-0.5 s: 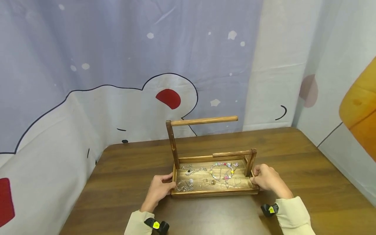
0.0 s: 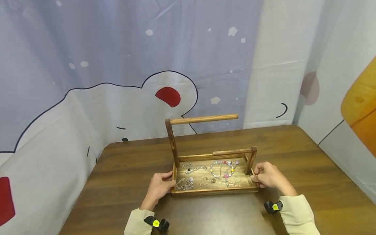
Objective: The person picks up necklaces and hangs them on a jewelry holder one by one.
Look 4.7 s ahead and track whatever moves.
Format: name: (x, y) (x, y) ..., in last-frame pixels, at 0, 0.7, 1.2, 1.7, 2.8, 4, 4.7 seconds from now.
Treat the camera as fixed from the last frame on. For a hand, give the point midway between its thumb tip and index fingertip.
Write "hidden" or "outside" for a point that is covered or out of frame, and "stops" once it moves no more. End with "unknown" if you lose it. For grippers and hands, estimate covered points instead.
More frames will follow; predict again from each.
colorful beaded strand with pendant chain: (223, 170) (223, 170) (223, 170) (221, 170) (213, 175) (213, 170) (213, 161)
right hand: (250, 176) (235, 167) (227, 164) (227, 166) (215, 172) (209, 165) (210, 154)

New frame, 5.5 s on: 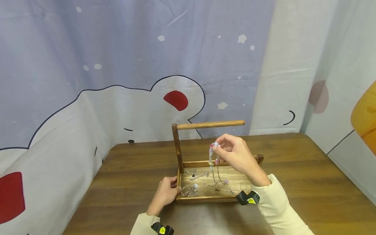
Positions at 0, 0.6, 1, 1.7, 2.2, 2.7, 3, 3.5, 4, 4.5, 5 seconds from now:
colorful beaded strand with pendant chain: (214, 156) (212, 145) (210, 142) (222, 142) (231, 141) (243, 137) (248, 135) (246, 130) (242, 128) (233, 130) (223, 131)
right hand: (211, 148) (210, 136) (208, 134) (219, 133) (230, 131) (242, 127) (247, 124) (245, 118) (240, 116) (231, 118) (221, 120)

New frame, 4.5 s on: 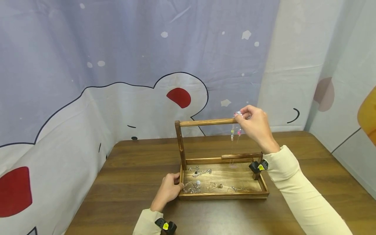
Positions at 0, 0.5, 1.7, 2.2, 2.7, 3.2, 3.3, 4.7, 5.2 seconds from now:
colorful beaded strand with pendant chain: (236, 128) (226, 129) (206, 132) (196, 134) (187, 134) (182, 131) (182, 131) (183, 134) (183, 134)
right hand: (234, 116) (224, 118) (201, 122) (191, 124) (183, 125) (180, 128) (180, 130) (205, 173) (234, 175)

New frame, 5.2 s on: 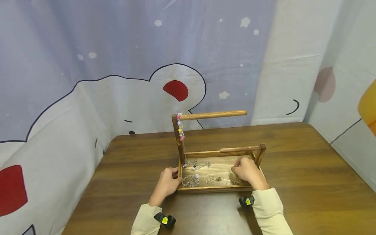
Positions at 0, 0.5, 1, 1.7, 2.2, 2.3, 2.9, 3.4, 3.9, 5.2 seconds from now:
thin gold chain necklace: (232, 181) (232, 181) (232, 181) (232, 181) (232, 181) (232, 181) (227, 181) (225, 180) (224, 181) (218, 172)
right hand: (233, 169) (240, 174) (239, 173) (242, 171) (238, 173) (237, 172) (234, 176) (228, 170) (222, 170) (220, 159)

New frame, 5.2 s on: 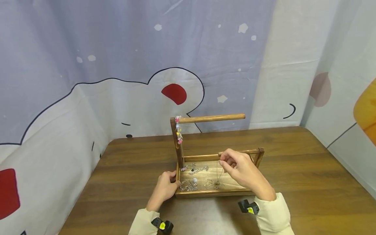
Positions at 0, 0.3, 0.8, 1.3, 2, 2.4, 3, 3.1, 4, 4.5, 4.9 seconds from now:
thin gold chain necklace: (219, 174) (219, 172) (216, 171) (215, 166) (210, 158) (213, 154) (226, 150) (228, 150) (243, 142) (245, 137) (241, 135)
right hand: (218, 162) (220, 158) (217, 155) (216, 147) (211, 134) (214, 131) (226, 128) (228, 127) (245, 121) (247, 114) (244, 111)

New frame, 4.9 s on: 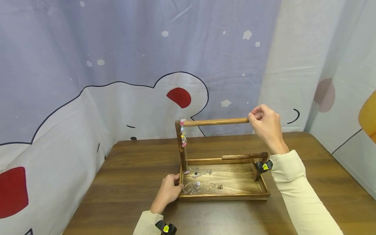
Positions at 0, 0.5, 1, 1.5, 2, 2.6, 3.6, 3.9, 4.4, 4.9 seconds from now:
thin gold chain necklace: (245, 139) (237, 140) (225, 141) (211, 143) (200, 144) (197, 144) stops
right hand: (248, 114) (238, 117) (223, 119) (209, 121) (197, 122) (194, 126) (195, 153) (195, 163) (203, 180) (211, 182)

